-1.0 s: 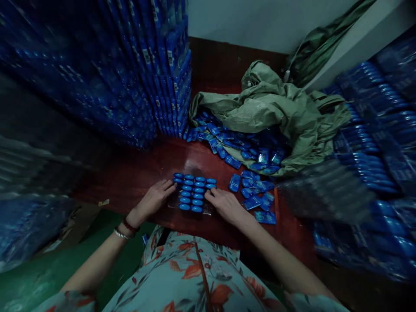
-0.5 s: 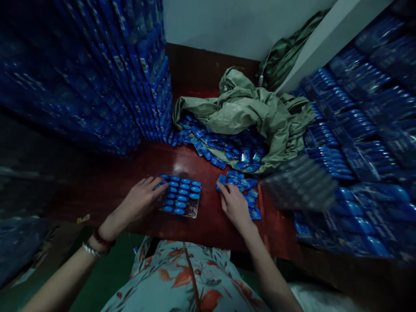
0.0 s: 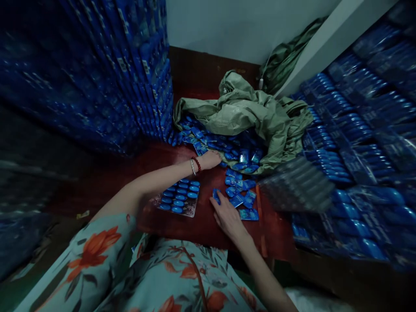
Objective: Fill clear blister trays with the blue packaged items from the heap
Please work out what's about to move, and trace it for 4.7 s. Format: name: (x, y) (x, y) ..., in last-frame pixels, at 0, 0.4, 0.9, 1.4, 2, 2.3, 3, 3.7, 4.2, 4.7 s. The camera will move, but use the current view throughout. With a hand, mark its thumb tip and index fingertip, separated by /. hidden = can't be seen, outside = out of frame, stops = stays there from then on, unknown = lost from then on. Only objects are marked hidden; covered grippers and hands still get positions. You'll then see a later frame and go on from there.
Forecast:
clear blister tray filled with blue packets: (179, 197) (179, 197) (179, 197) (174, 194) (176, 192) stops
small blue packet: (216, 197) (201, 207) (190, 198) (189, 196) (191, 192) stops
small blue packet: hidden (196, 164) (151, 195) (157, 194) stops
small blue packet: hidden hidden hidden hidden hidden (201, 165) (190, 164) (195, 202) (192, 198) (193, 196)
small blue packet: hidden hidden hidden hidden hidden hidden (189, 150) (182, 157) (145, 204) (155, 199)
left hand: (216, 161)/(218, 162) (190, 166)/(196, 164) (143, 200)/(148, 194) (153, 202)/(161, 200) (159, 188)/(164, 183) (194, 159)/(200, 157) (187, 148)/(191, 151) (187, 153)/(190, 146) (147, 204)/(148, 202) (147, 204)/(157, 198)
right hand: (219, 209)/(209, 197) (206, 212)/(202, 204) (196, 202)/(186, 200) (195, 199)/(185, 195) (226, 192)/(233, 180) (209, 182)/(215, 170) (193, 168)/(189, 156) (202, 207)/(195, 200) (194, 204)/(188, 201) (162, 208)/(152, 201)

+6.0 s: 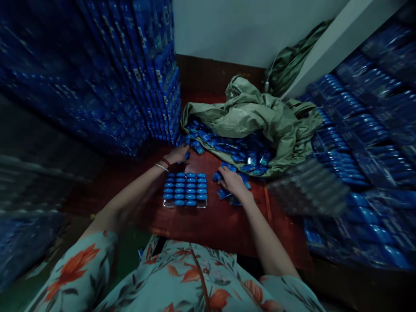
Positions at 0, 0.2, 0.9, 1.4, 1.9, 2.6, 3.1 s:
clear blister tray filled with blue packets: (185, 190) (185, 190) (185, 190) (185, 189) (185, 187) (181, 173) (181, 188)
small blue packet: (187, 156) (165, 160) (158, 203) (165, 202) hidden hidden hidden
small blue packet: (218, 177) (227, 182) (203, 205) (199, 204) hidden hidden hidden
left hand: (187, 162)/(189, 152) (168, 160)/(169, 154) (154, 207)/(155, 201) (161, 207)/(170, 202) (161, 203)/(172, 197) (163, 162)/(158, 156) (151, 193)/(152, 173)
right hand: (220, 180)/(217, 172) (225, 184)/(222, 175) (210, 210)/(204, 203) (202, 210)/(195, 210) (200, 206)/(195, 199) (191, 173)/(198, 158) (203, 190)/(205, 172)

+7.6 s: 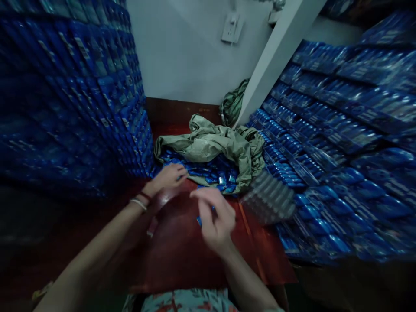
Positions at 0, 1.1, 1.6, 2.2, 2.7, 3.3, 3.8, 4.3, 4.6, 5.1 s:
clear blister tray: hidden hidden hidden hidden hidden hidden (261, 202) (240, 229) (216, 233) (210, 230)
left hand: (187, 175)/(189, 171) (184, 187)/(186, 180) (151, 238)/(144, 218) (219, 218)/(223, 205) (240, 204)/(244, 187) (272, 181)/(274, 174) (270, 181)/(274, 175) (269, 181)/(274, 176) (272, 182)/(275, 175) (275, 188)/(272, 171)
right hand: (204, 202)/(198, 196) (192, 203)/(184, 191) (266, 207)/(276, 192) (259, 208)/(267, 194) (260, 202)/(263, 190) (261, 197)/(260, 187) (261, 212)/(256, 204) (257, 228)/(250, 225) (242, 209)/(239, 200) (262, 208)/(272, 194)

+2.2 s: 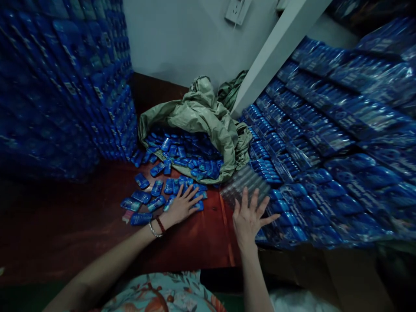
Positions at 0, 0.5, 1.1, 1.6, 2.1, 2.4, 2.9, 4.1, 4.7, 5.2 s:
clear blister tray: hidden hidden hidden (240, 194) (216, 219) (193, 221) (187, 220) stops
clear blister tray: hidden hidden hidden hidden hidden hidden hidden (237, 194) (217, 205) (119, 215)
clear blister tray: hidden hidden hidden hidden hidden hidden hidden (240, 195) (220, 207) (116, 217)
left hand: (198, 208)/(204, 196) (219, 195)/(226, 179) (253, 175)/(256, 169) (251, 175)/(256, 170) (250, 175)/(256, 171) (253, 176)/(257, 170) (255, 182)/(254, 166) (236, 186)/(254, 166) (200, 201)/(195, 179) (114, 235)/(104, 195)
right hand: (237, 200)/(247, 187) (239, 194)/(243, 183) (241, 190)/(241, 180) (238, 204)/(235, 196) (232, 219)/(226, 215) (221, 200)/(219, 192) (240, 200)/(251, 188) (247, 212)/(252, 196) (228, 219)/(230, 216) (118, 239)/(123, 210)

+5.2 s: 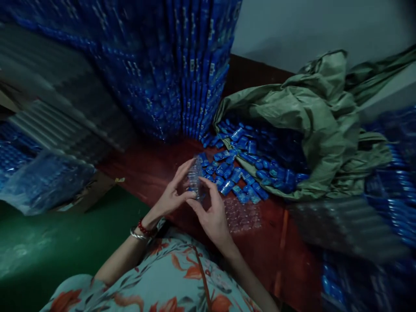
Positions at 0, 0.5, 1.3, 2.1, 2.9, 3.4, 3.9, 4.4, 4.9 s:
clear blister tray: (242, 215) (242, 215) (242, 215) (242, 215) (240, 224) hidden hidden hidden hidden
clear blister tray: (194, 179) (189, 179) (182, 168) (165, 166) (163, 168) (128, 169) (124, 164) (129, 163) (129, 163)
clear blister tray: (196, 180) (187, 179) (199, 167) (255, 215) (273, 206) (161, 174) (160, 172) (161, 164) (179, 190)
left hand: (194, 193)/(191, 159) (188, 199)/(190, 165) (181, 183)/(162, 152) (161, 173)/(164, 163) (233, 218)/(239, 207) (111, 166)/(109, 166) (100, 172)/(97, 165) (165, 173)/(168, 166) (197, 205)/(198, 192)
right hand: (193, 197)/(201, 177) (184, 202)/(191, 179) (205, 191)/(207, 174) (273, 218)/(279, 215) (287, 213)/(296, 209) (183, 174)/(191, 165) (147, 154)/(153, 140) (200, 172)/(195, 168) (221, 184)/(214, 177)

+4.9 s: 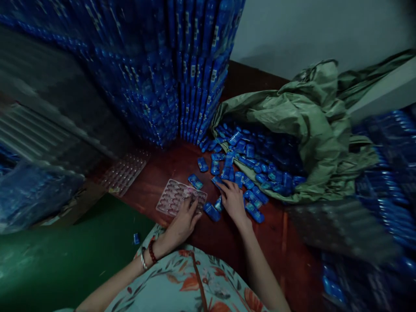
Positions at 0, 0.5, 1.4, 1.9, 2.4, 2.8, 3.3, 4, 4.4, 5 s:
clear blister tray: (181, 199) (188, 205) (186, 198) (188, 198) (189, 200) (189, 200) (186, 196) stops
small blue packet: (202, 164) (202, 164) (202, 164) (201, 157) (193, 171) (187, 181) (190, 178) stops
small blue packet: hidden hidden hidden hidden hidden hidden hidden (216, 166) (221, 185) (203, 192)
left hand: (199, 214)/(200, 200) (181, 201)/(182, 194) (194, 210)/(193, 196) (196, 208)/(195, 192) (191, 184)/(190, 168) (183, 183)/(188, 173) (191, 205)/(192, 195) (195, 208)/(198, 201) (199, 213)/(202, 201) (200, 213)/(202, 205)
right hand: (223, 191)/(215, 183) (191, 181)/(191, 172) (199, 189)/(194, 184) (203, 168)/(196, 157) (198, 169)/(199, 165) (195, 184)/(184, 176) (192, 180)/(187, 170) (213, 166)/(222, 166) (228, 182)/(229, 173) (202, 194)/(201, 189)

